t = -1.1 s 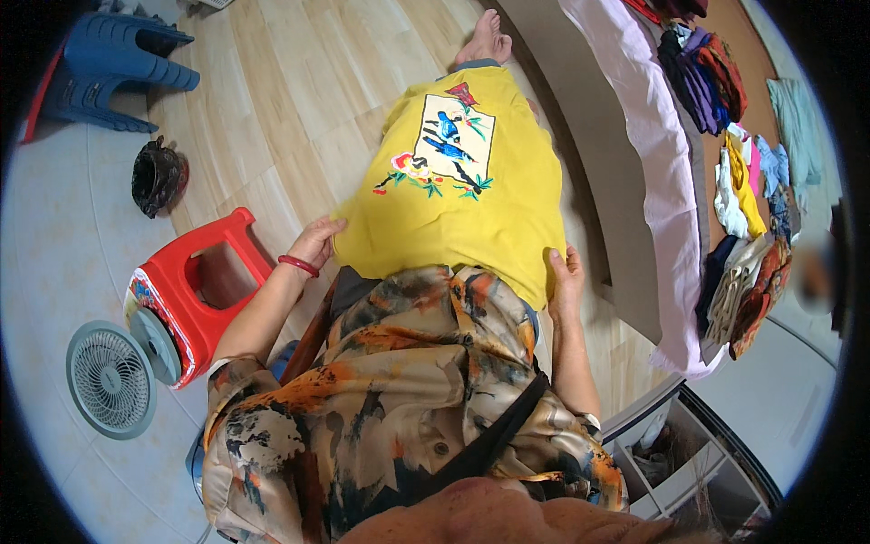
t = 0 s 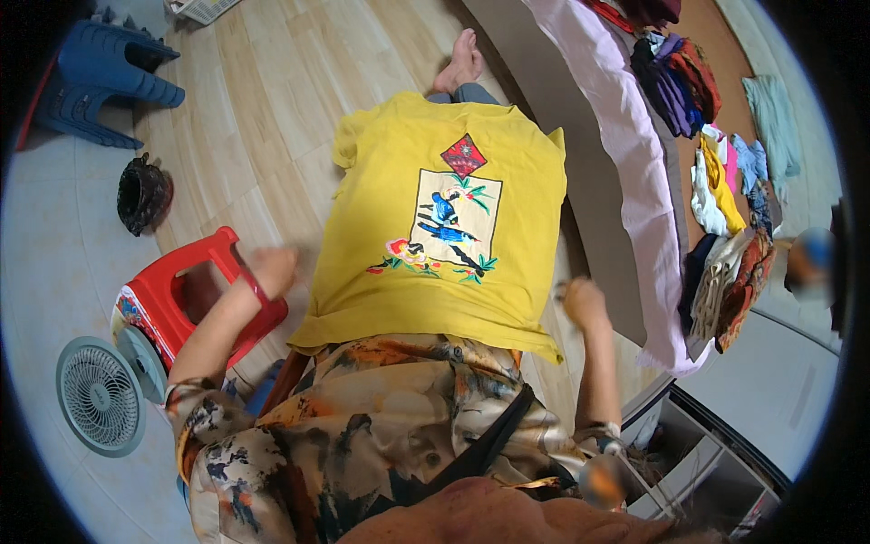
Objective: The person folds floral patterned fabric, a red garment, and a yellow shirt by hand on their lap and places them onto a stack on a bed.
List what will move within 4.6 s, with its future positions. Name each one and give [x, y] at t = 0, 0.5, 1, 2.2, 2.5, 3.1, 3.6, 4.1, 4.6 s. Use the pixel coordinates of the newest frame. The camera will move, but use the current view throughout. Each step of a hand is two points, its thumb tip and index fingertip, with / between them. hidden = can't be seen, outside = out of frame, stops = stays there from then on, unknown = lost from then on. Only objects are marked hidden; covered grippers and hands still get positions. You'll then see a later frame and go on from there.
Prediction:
yellow T-shirt with bird print: [442, 228] [439, 226] [440, 227] [437, 225] [437, 225] [437, 225] [440, 223] [440, 216] [441, 207]
left hand: [299, 280]/[293, 259] [411, 173]/[398, 130] [407, 168]/[386, 125] [426, 256]/[433, 227] [419, 247]/[418, 213] [405, 230]/[405, 217] [409, 216]/[412, 189] [406, 125]/[401, 104] [478, 85]/[471, 104]
right hand: [556, 296]/[557, 282] [489, 174]/[507, 147] [511, 166]/[531, 148] [520, 160]/[535, 149] [520, 159]/[535, 149] [520, 160]/[533, 151] [507, 113]/[512, 114] [505, 117]/[506, 111] [526, 180]/[528, 162]

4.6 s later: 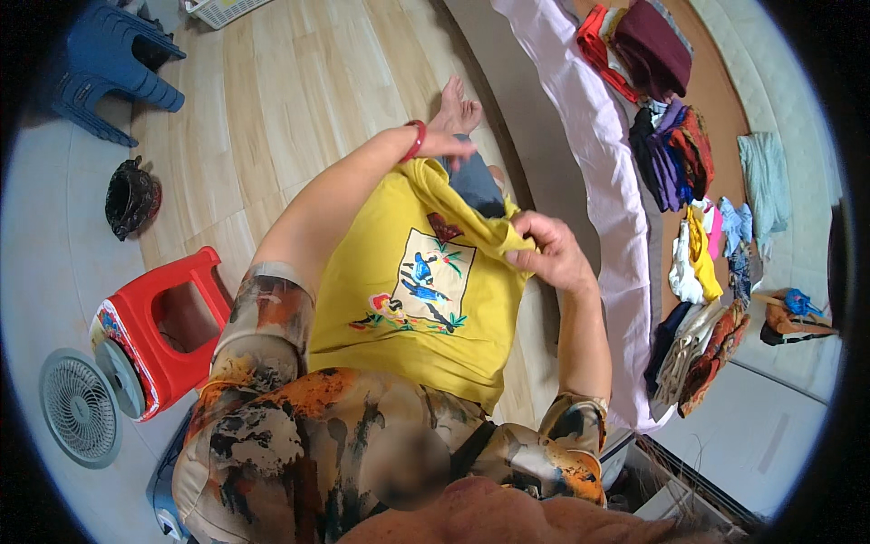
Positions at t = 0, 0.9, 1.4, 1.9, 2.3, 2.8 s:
yellow T-shirt with bird print: [424, 279] [400, 385] [574, 286] [636, 297] [607, 316] [581, 361]
left hand: [476, 147]/[466, 162] outside unknown
right hand: [509, 261]/[514, 244] [688, 169]/[697, 156] unknown

